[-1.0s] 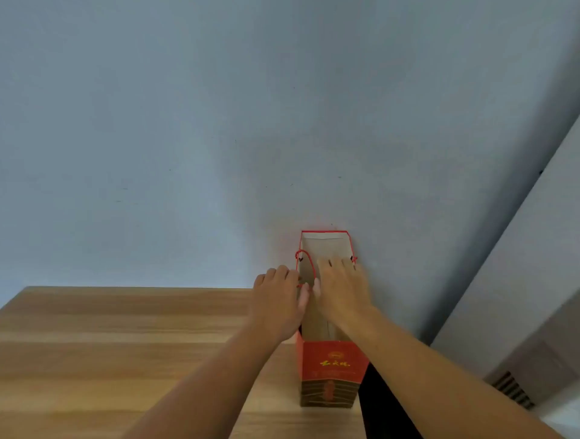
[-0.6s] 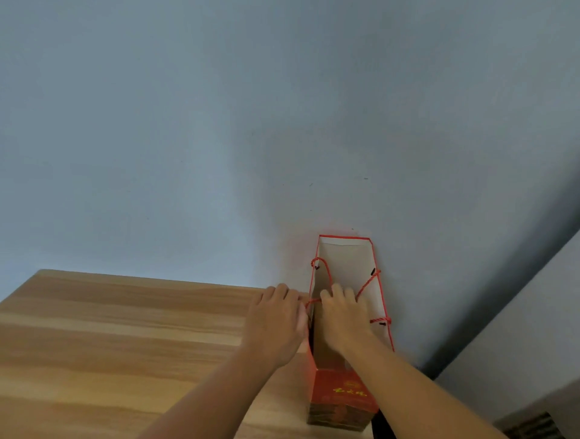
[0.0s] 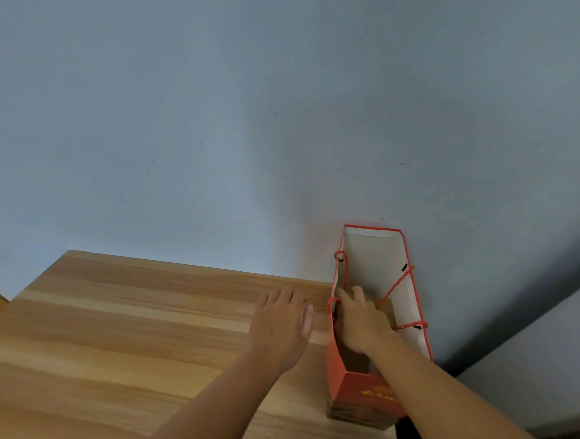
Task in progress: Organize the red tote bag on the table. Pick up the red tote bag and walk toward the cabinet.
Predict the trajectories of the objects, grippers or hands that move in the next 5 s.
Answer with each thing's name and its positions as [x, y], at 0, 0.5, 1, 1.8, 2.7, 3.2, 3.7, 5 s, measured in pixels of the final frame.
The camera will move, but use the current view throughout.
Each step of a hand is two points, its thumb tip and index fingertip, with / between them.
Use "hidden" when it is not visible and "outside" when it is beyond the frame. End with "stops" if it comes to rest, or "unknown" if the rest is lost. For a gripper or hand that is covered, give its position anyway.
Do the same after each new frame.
red paper tote bag: [373, 330] [377, 339] [332, 370] [279, 394] outside hidden hidden outside
left hand: [310, 306]/[304, 303] [322, 305]/[313, 301] [371, 285]/[320, 252] [243, 276]/[248, 275] unknown
right hand: [337, 321]/[334, 290] [362, 273]/[360, 271] [329, 233]/[329, 232] [296, 280]/[297, 272] outside unknown

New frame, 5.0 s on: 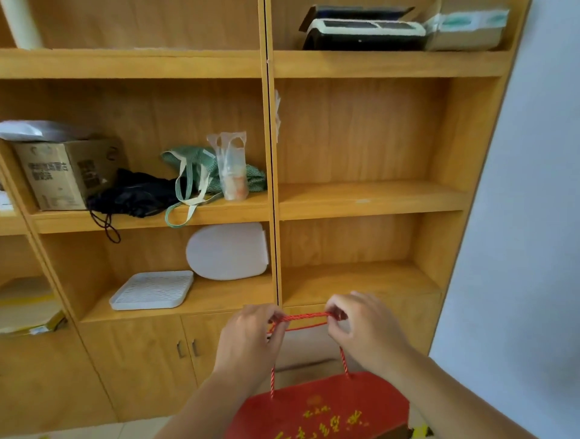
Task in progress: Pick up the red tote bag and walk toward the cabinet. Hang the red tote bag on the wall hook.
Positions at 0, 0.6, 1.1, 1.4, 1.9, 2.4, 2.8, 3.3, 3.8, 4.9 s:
red paper tote bag: [315, 403] [297, 290] [375, 263] [422, 269] [444, 272] [470, 272] [499, 266] [535, 238] [564, 231] [539, 228]
left hand: [287, 323]/[288, 320] [293, 251]/[293, 250] [363, 244]/[366, 241] [410, 256]/[409, 249] [450, 252]/[449, 247] [484, 238]/[486, 235] [515, 232]/[515, 230] [560, 207]/[562, 205] outside [541, 205]/[545, 203]
right hand: [328, 319]/[328, 318] [320, 255]/[322, 255] [392, 240]/[392, 240] [439, 259]/[438, 260] [470, 264]/[470, 264] [513, 254]/[508, 252] [546, 244]/[542, 243] outside outside outside

